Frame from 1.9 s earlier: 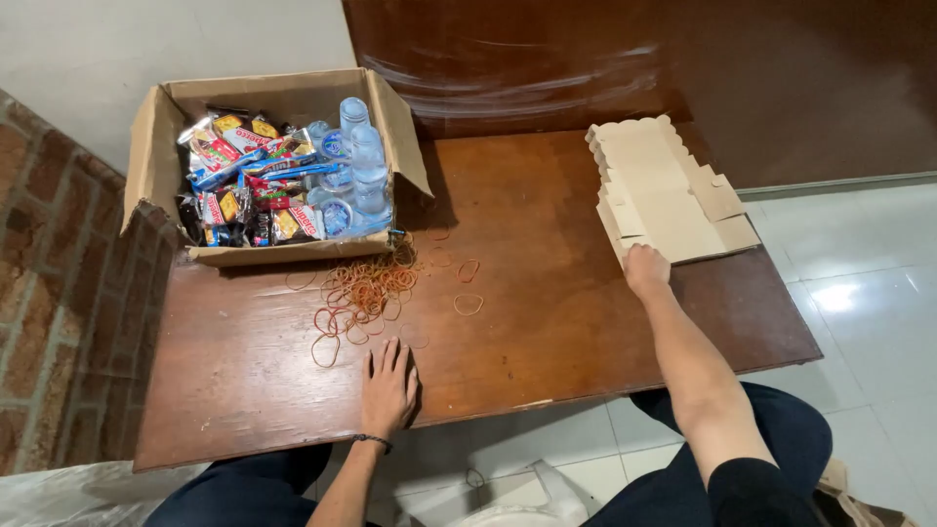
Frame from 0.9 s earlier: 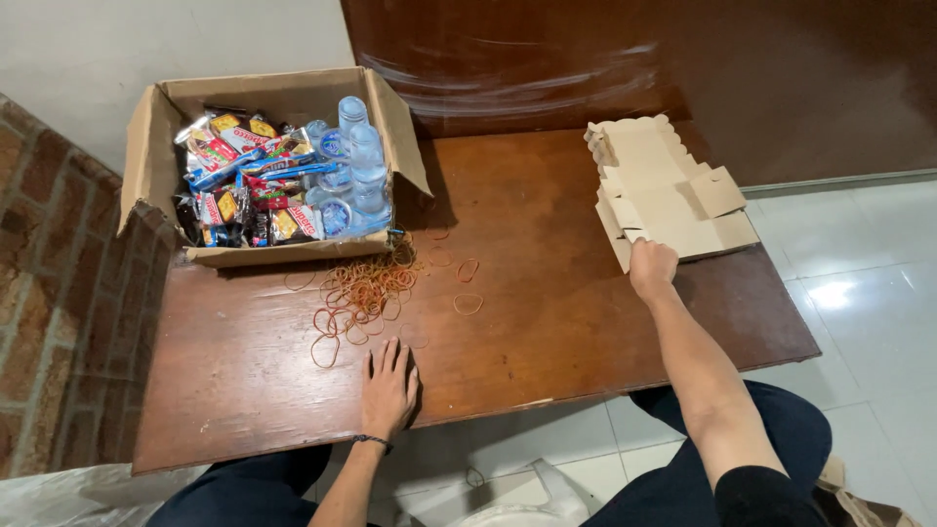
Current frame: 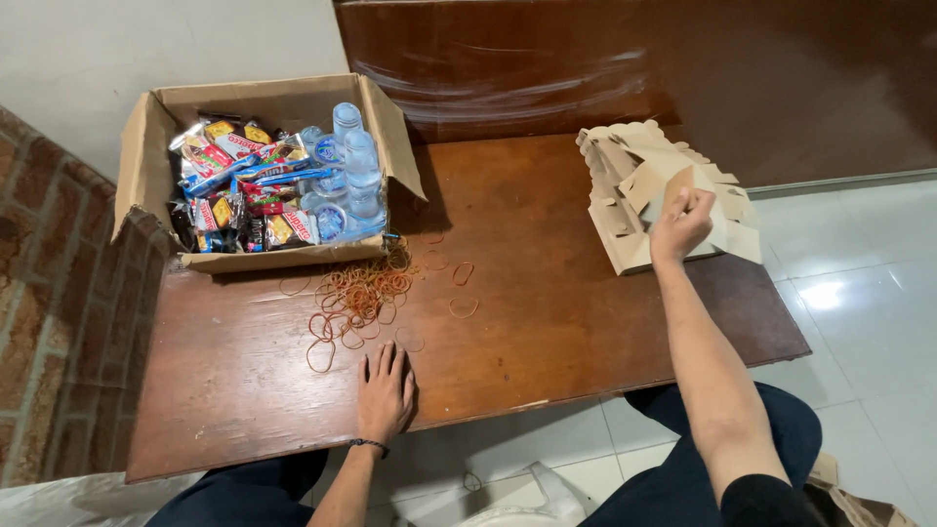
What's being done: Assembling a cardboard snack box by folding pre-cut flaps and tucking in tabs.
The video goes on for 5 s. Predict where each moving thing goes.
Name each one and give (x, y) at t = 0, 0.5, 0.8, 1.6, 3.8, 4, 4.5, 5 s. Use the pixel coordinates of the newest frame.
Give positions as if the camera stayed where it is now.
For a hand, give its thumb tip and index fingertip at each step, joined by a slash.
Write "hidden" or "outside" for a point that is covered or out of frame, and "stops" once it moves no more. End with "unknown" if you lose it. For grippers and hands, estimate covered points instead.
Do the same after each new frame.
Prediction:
flat die-cut cardboard box blank: (675, 186) (658, 188) (662, 193) (567, 219) (481, 302) (481, 302) (481, 302) (472, 300)
right hand: (690, 190)/(688, 201) (648, 206)/(649, 226) (667, 222)/(663, 226) (555, 259)/(553, 260) outside/(276, 494) (490, 353)/(488, 330) (531, 350)/(562, 326) (539, 339)/(537, 332)

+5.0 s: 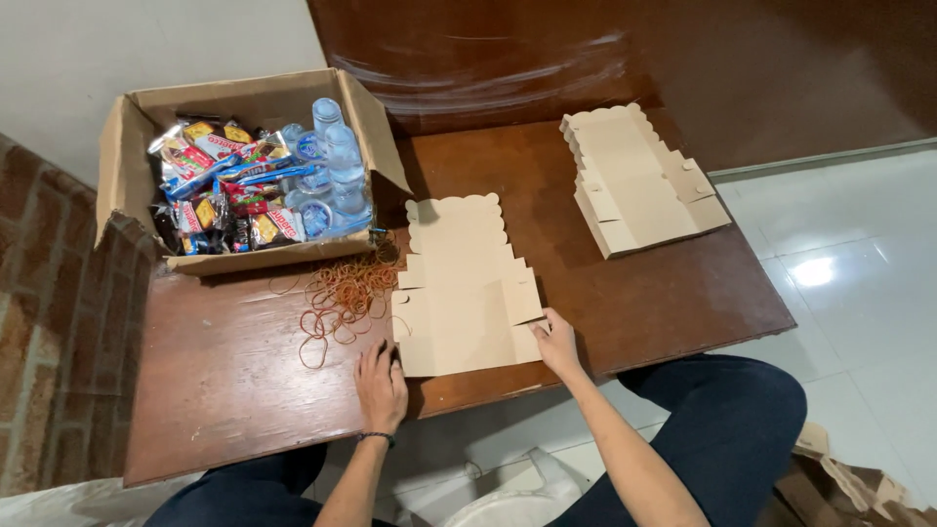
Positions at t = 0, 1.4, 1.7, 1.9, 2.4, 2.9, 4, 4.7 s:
left hand: (394, 361)/(395, 346) (444, 367)/(425, 341) (444, 369)/(436, 338) (449, 371)/(438, 339) (456, 372)/(439, 338) (463, 369)/(436, 331) (456, 374)/(441, 339) (457, 389)/(448, 355)
right hand: (531, 325)/(529, 319) (527, 335)/(530, 322) (517, 343)/(515, 326) (515, 349)/(511, 325) (510, 355)/(507, 327) (501, 362)/(504, 322) (507, 335)/(506, 325) (507, 359)/(501, 324)

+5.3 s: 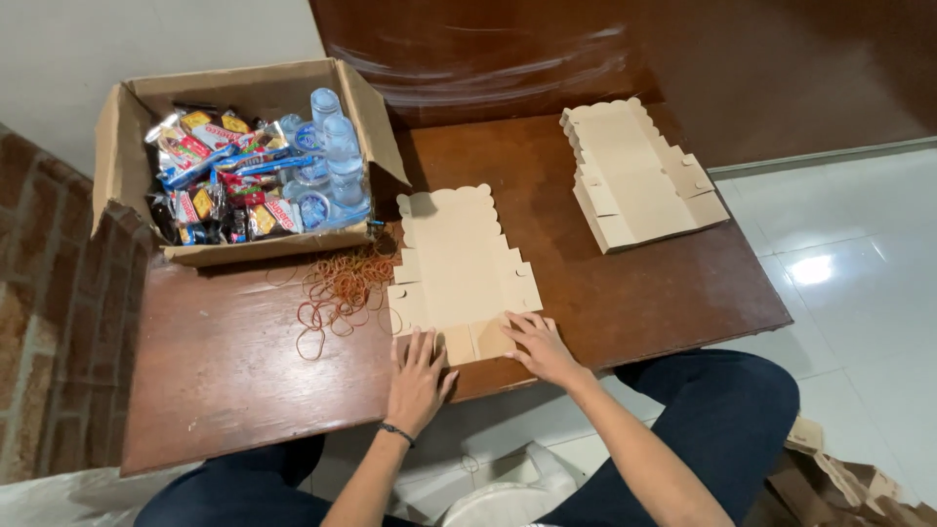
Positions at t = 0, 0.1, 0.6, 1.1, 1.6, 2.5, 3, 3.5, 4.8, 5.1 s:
left hand: (457, 373)/(446, 353) (454, 366)/(446, 354) (441, 357)/(415, 337) (439, 359)/(388, 345) (441, 359)/(403, 341) (444, 356)/(400, 322) (444, 356)/(401, 326) (443, 359)/(392, 334) (440, 360)/(413, 342) (443, 358)/(392, 331)
right hand: (504, 356)/(499, 334) (503, 355)/(499, 336) (506, 341)/(511, 320) (505, 343)/(542, 309) (503, 343)/(525, 317) (504, 343)/(523, 308) (504, 341)/(518, 313) stops

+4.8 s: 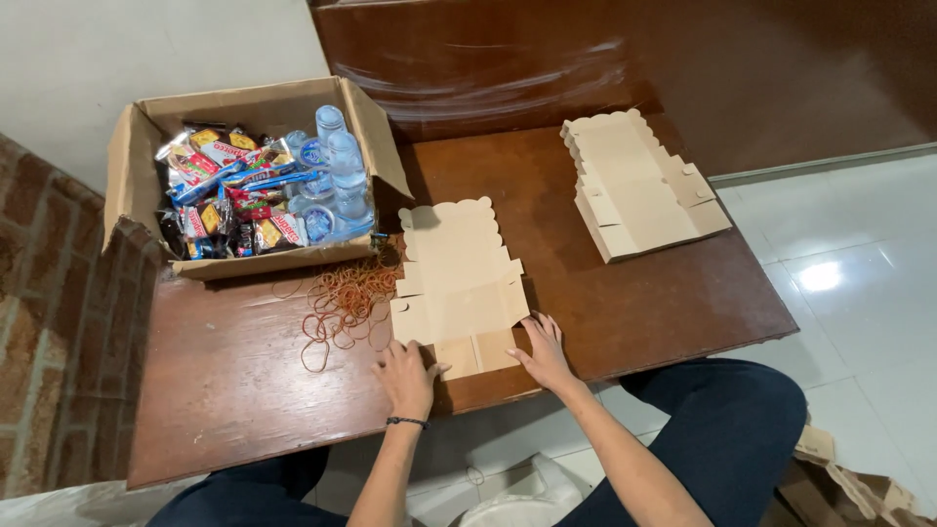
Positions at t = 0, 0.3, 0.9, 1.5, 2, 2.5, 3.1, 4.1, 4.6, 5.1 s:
left hand: (442, 367)/(415, 350) (445, 366)/(395, 339) (451, 364)/(415, 337) (459, 366)/(434, 314) (459, 368)/(436, 310) (461, 370)/(439, 305) (454, 368)/(436, 294) (452, 365)/(437, 296) (456, 365)/(438, 313) (459, 368)/(440, 331)
right hand: (506, 348)/(516, 318) (505, 348)/(514, 322) (503, 350)/(508, 317) (504, 353)/(506, 305) (504, 355)/(504, 294) (500, 355)/(502, 289) (502, 356)/(499, 282) (503, 355)/(497, 284) (502, 355)/(499, 305) (503, 358)/(501, 325)

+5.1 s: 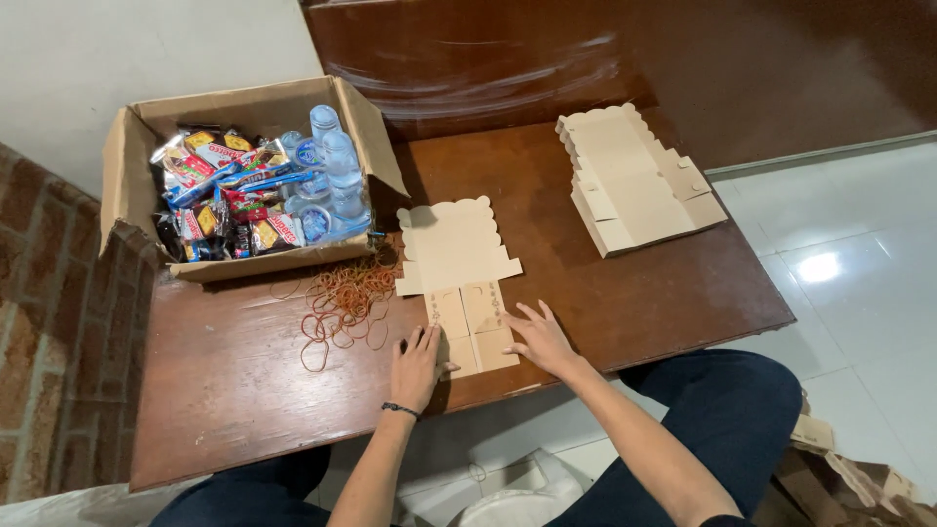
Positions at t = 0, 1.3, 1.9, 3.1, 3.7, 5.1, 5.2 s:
flat die-cut cardboard box blank: (460, 288) (462, 311) stops
left hand: (458, 364)/(438, 327) (461, 388)/(444, 371) (439, 349)/(432, 346) (445, 346)/(424, 309) (447, 347)/(426, 301) (432, 341)/(425, 283) (433, 341)/(425, 285)
right hand: (502, 353)/(499, 320) (503, 375)/(503, 346) (503, 350)/(507, 338) (498, 348)/(510, 296) (494, 347)/(490, 289) (500, 346)/(486, 273) (500, 346)/(486, 274)

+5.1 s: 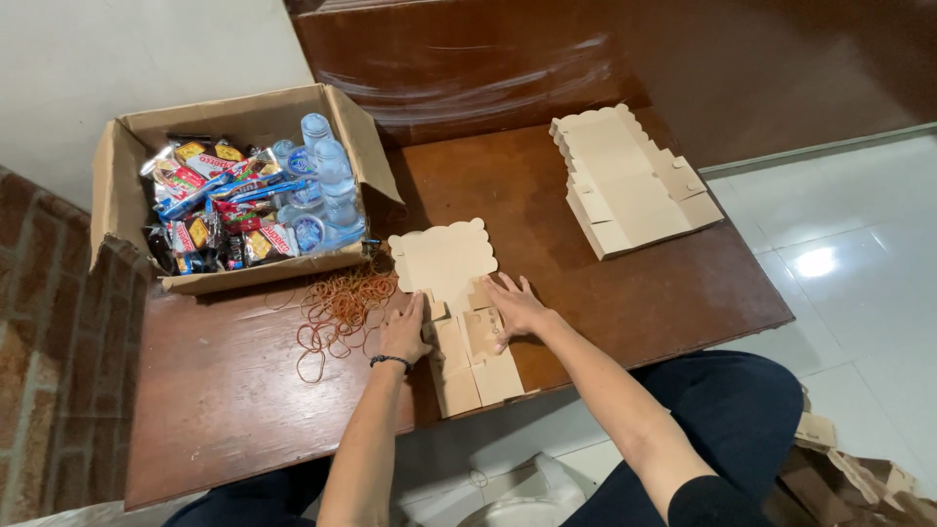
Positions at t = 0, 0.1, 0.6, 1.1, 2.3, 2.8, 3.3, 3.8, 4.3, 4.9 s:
flat die-cut cardboard box blank: (455, 313) (456, 314) (456, 316) (454, 316) (455, 318) (455, 318) (458, 318) (466, 334) (464, 354) (463, 354)
left hand: (429, 350)/(421, 292) (429, 350)/(421, 294) (427, 351)/(422, 309) (428, 355)/(425, 322) (443, 370)/(423, 343) (452, 382)/(406, 358) (432, 369)/(413, 354) (465, 387)/(442, 374) (430, 385)/(426, 363) (429, 351)/(419, 357)
right hand: (497, 354)/(482, 280) (497, 354)/(482, 282) (497, 352)/(485, 297) (494, 355)/(488, 310) (498, 379)/(505, 354) (498, 379)/(522, 350) (505, 369)/(506, 342) (510, 397)/(500, 364) (517, 415)/(502, 379) (507, 331)/(518, 328)

